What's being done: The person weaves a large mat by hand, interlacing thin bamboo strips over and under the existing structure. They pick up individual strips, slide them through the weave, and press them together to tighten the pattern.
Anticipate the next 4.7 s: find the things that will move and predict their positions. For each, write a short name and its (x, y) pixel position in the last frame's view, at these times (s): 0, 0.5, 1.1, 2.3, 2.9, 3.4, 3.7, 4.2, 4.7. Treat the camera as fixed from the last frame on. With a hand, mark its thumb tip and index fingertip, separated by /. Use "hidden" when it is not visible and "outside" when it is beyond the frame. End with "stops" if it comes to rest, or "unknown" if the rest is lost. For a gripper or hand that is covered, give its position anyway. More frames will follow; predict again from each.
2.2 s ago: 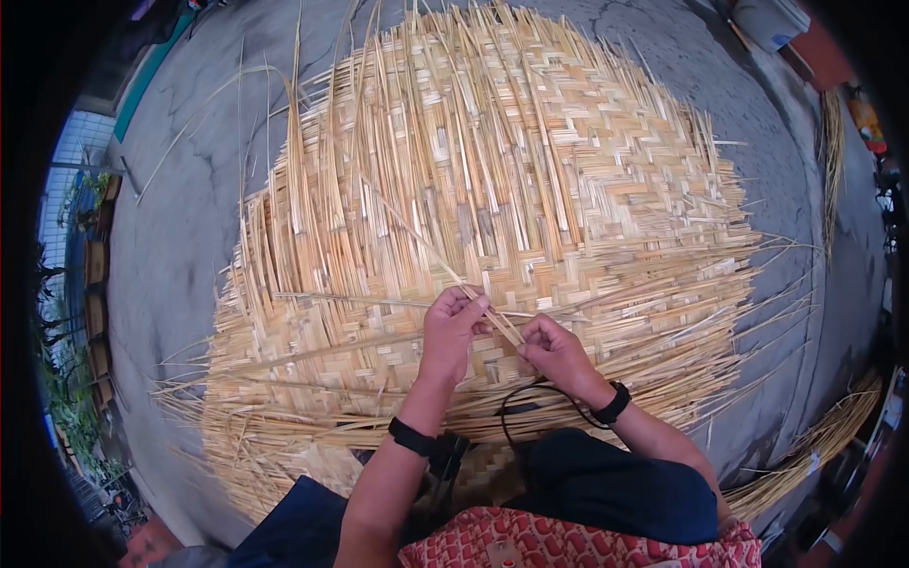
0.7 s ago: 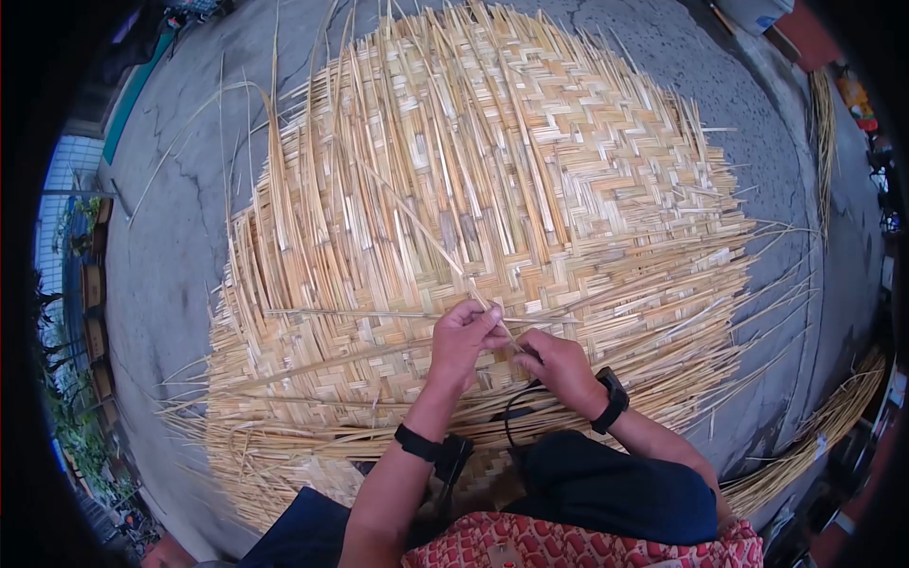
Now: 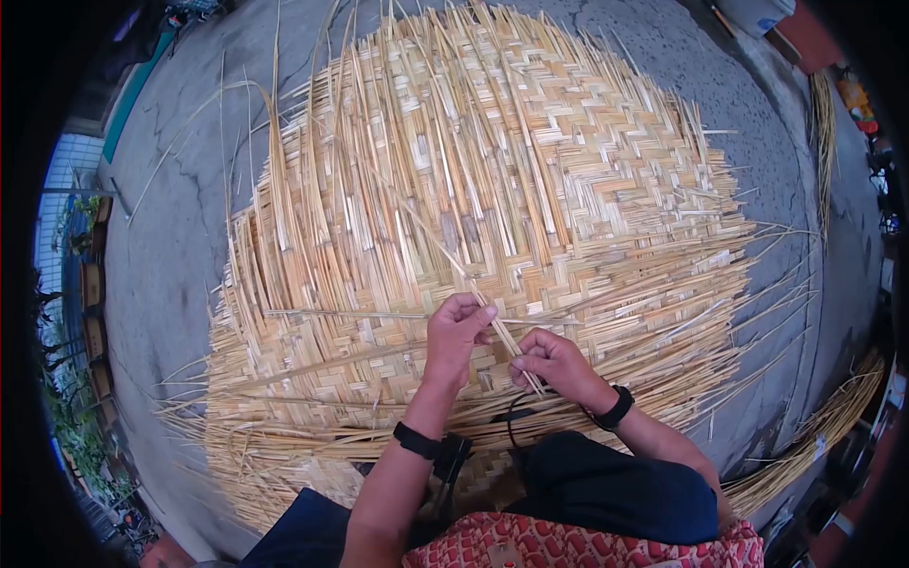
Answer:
thin bamboo strip: (454, 263) (457, 260) (439, 255) (434, 262) (438, 294) (448, 248) (402, 295) (351, 338) (297, 380)
narrow bamboo sliver: hidden hidden hidden hidden hidden hidden (299, 226) (248, 415) (185, 530)
left hand: (493, 308)/(482, 303) (493, 302)/(483, 298) (491, 300)/(491, 298) (482, 282)/(492, 285) (400, 267)/(393, 259) (476, 285)/(459, 250) (456, 320)/(452, 305) (323, 409)/(317, 401) (203, 540)/(201, 525)
right hand: (516, 361)/(521, 357) (517, 366)/(519, 361) (521, 356)/(525, 354) (536, 342)/(541, 340) (558, 352)/(559, 347) (545, 361)/(546, 356) (543, 353)/(542, 346) (460, 389)/(454, 381) (432, 439)/(417, 425)

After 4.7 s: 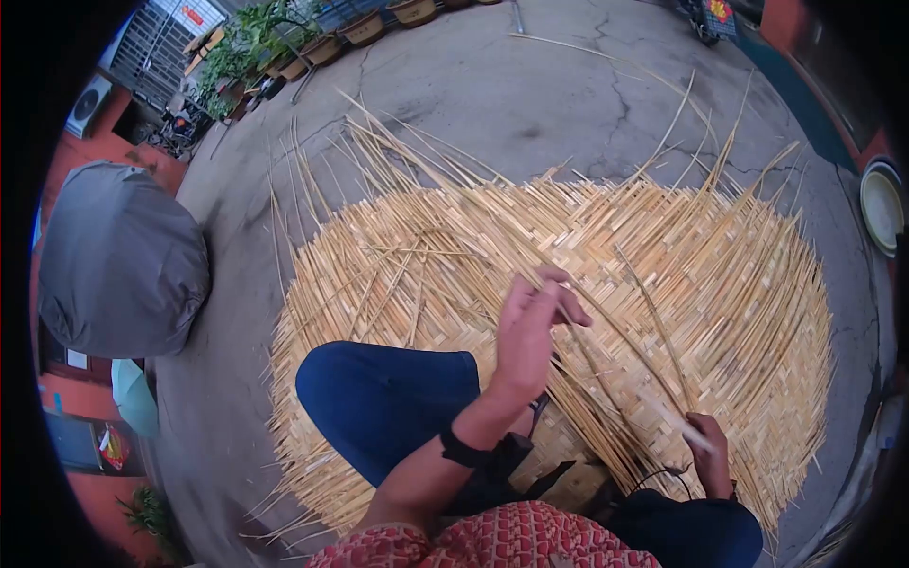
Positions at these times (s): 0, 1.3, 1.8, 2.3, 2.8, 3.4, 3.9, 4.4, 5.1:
thin bamboo strip: (656, 319) hidden hidden (817, 364) (714, 375) (695, 323) hidden hidden (735, 296)
narrow bamboo sliver: (511, 244) (349, 374) hidden hidden hidden hidden hidden hidden hidden
left hand: (539, 285)/(556, 278) (354, 393)/(354, 392) (438, 362)/(436, 330) (692, 414)/(698, 370) (719, 390)/(720, 385) (719, 364)/(719, 353) unknown
right hand: (691, 433)/(694, 420) (732, 387)/(727, 382) (516, 379)/(527, 381) (807, 420)/(811, 419) (723, 430)/(717, 435) (706, 438)/(703, 440) unknown

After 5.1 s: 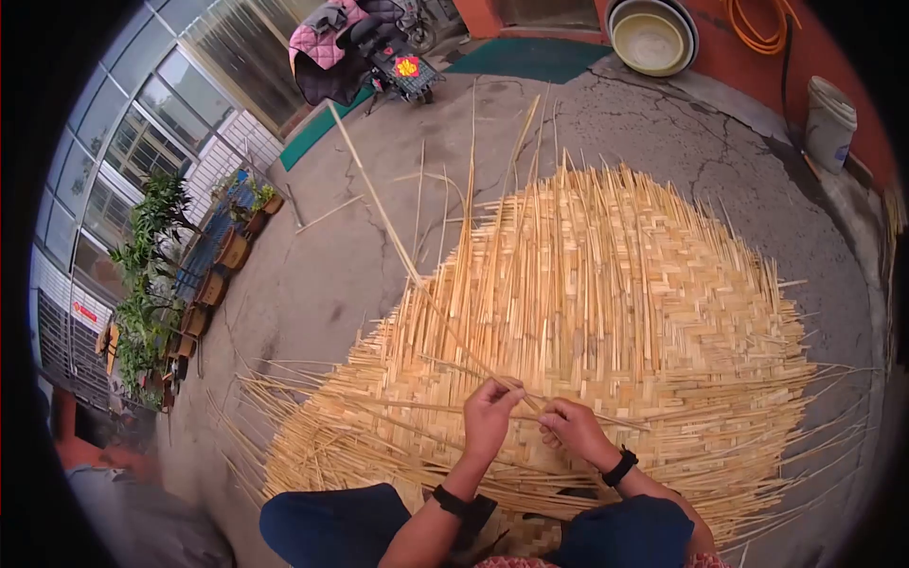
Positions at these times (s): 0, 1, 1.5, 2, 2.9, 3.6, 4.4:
thin bamboo strip: (452, 334) (672, 273) (641, 280) (642, 290) hidden hidden hidden
left hand: (520, 391)/(517, 386) (547, 426)/(546, 409) (556, 446)/(561, 434) (555, 451)/(559, 442) (536, 433)/(538, 427) (553, 507)/(554, 505) (463, 511)/(465, 512)
right hand: (543, 417)/(545, 420) (638, 367)/(639, 364) (632, 369)/(639, 368) (631, 367)/(639, 364) (611, 384)/(619, 371) (546, 471)/(542, 461) (529, 495)/(537, 488)

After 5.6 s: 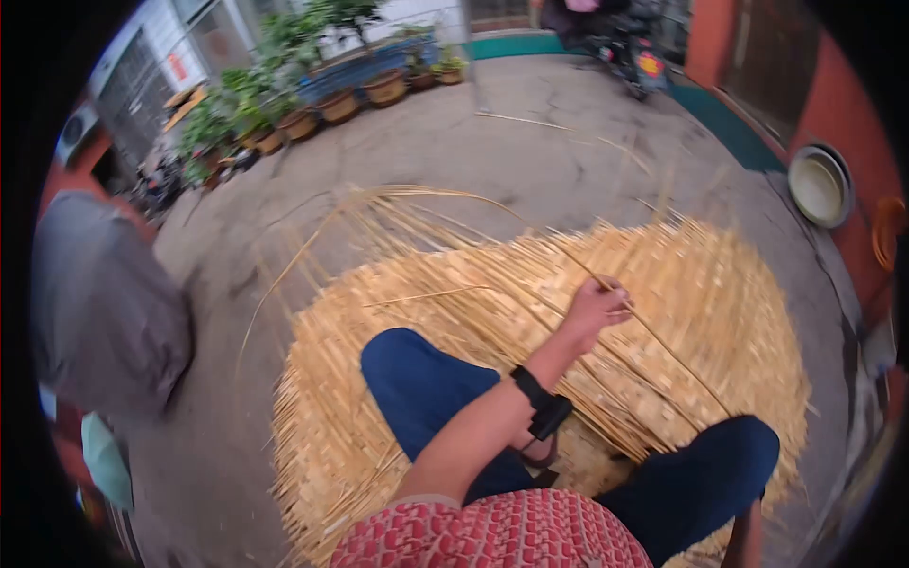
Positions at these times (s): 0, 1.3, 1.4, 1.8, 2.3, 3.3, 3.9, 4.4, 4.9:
long flat bamboo strip: (568, 256) (734, 343) (752, 345) (750, 349) (803, 415) (735, 372) (710, 367) (720, 336) (713, 341)
left hand: (619, 287)/(615, 282) (718, 322)/(713, 315) (732, 325)/(729, 316) (754, 346)/(751, 344) (711, 344)/(710, 346) (732, 335)/(732, 336) (680, 352)/(677, 350) (746, 351)/(737, 361) (746, 365)/(742, 374)
right hand: (731, 424)/(734, 423) (762, 372)/(765, 366) (773, 376)/(777, 373) (764, 377)/(768, 369) (778, 403)/(774, 401) (730, 373)/(725, 366) (743, 398)/(747, 392) (758, 365)/(770, 351) (757, 380)/(758, 385)

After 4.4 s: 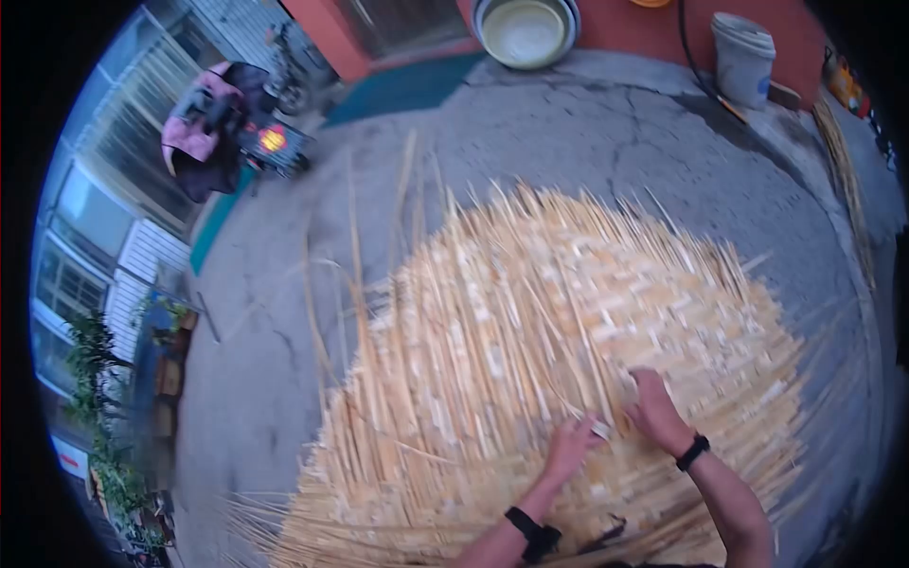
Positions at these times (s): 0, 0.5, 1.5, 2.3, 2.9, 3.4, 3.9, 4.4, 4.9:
long flat bamboo strip: (533, 447) (530, 458) (526, 478) (495, 508) (530, 409) (441, 483) (531, 451) (429, 497) (393, 497)
left hand: (593, 415)/(598, 424) (612, 424)/(621, 426) (497, 483)/(495, 484) (486, 443)/(497, 434) (518, 472)/(521, 453) (451, 488)/(451, 487) (480, 473)/(482, 460) (442, 504)/(440, 493) unknown
right hand: (630, 407)/(634, 372) (640, 447)/(648, 446) (649, 441)/(653, 434) (527, 486)/(524, 483) (527, 471)/(530, 463) (483, 486)/(471, 474) (510, 479)/(509, 471) (493, 468)/(489, 461) (474, 506)/(458, 496)

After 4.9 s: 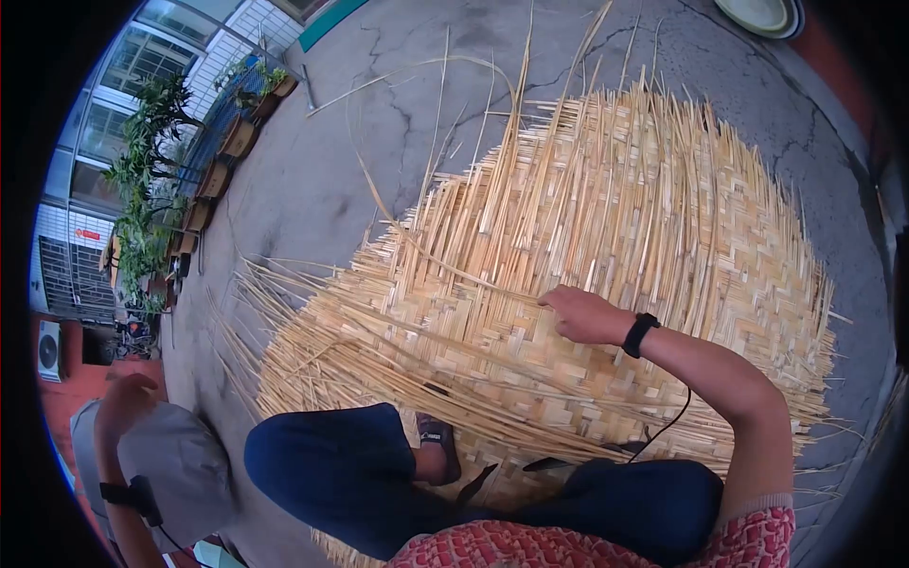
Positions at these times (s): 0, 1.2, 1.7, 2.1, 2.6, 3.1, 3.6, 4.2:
long flat bamboo strip: (476, 280) (585, 241) (573, 284) (545, 253) (398, 260) (427, 249) (426, 279) (453, 284)
left hand: (153, 403)/(157, 393) (503, 234)/(526, 249) (517, 230)/(535, 242) (510, 242)/(504, 219) (336, 238)/(343, 239) (455, 264)/(456, 258) (453, 287)/(449, 280) (419, 257)/(430, 267)
right hand: (558, 324)/(545, 307) (534, 297)/(538, 289) (554, 288)/(561, 291) (525, 284)/(520, 275) (581, 302)/(581, 293) (516, 250)/(521, 264) (525, 265)/(538, 261) (461, 293)/(460, 281)

